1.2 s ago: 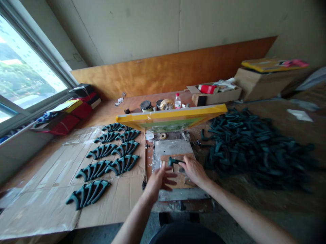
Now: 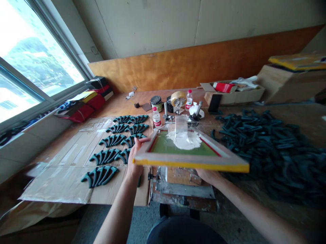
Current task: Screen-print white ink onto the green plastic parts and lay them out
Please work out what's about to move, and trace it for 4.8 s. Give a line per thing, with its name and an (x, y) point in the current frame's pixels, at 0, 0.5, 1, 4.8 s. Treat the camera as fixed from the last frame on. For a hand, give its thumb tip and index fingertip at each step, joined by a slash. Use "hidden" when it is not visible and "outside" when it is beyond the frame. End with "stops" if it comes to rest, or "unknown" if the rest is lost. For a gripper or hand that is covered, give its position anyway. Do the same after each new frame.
screen-printing frame with green mesh: (183, 146) (179, 166) (179, 166) (187, 120)
small ink squeegee: (181, 126) (176, 149) (185, 170) hidden
left hand: (139, 140)/(150, 142) (156, 168)/(153, 161) (155, 167)/(153, 161) (136, 118)/(149, 121)

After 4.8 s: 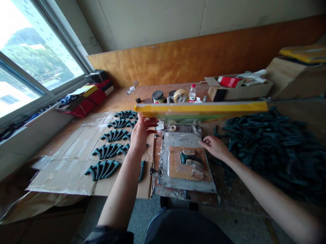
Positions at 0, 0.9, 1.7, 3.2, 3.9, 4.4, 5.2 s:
screen-printing frame with green mesh: (191, 115) (191, 112) (185, 160) (191, 121) (193, 111) stops
small ink squeegee: hidden hidden (186, 131) (186, 131) hidden hidden (181, 141)
green plastic handle part: (189, 158) hidden (131, 174) stops
green plastic handle part: hidden (229, 152) hidden (189, 157) (123, 177) (126, 179) (126, 179)
right hand: (200, 141)/(204, 142) (230, 155)/(228, 150) (209, 139)/(204, 133) (204, 135)/(206, 136) (216, 146)/(225, 146) (198, 157)/(190, 154) (187, 144)/(185, 140)

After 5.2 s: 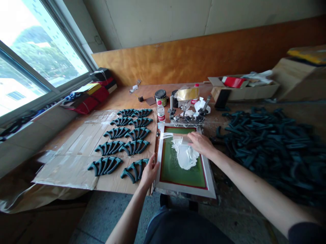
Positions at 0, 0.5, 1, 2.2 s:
screen-printing frame with green mesh: (183, 159) (183, 159) (187, 157) (199, 110)
small ink squeegee: (183, 140) (188, 156) (188, 129) hidden
left hand: (159, 162)/(155, 154) (158, 162)/(154, 155) (151, 148)/(155, 146) (126, 175)/(128, 184)
right hand: (189, 143)/(187, 139) (197, 158)/(190, 159) (194, 126)/(194, 116) (224, 160)/(218, 156)

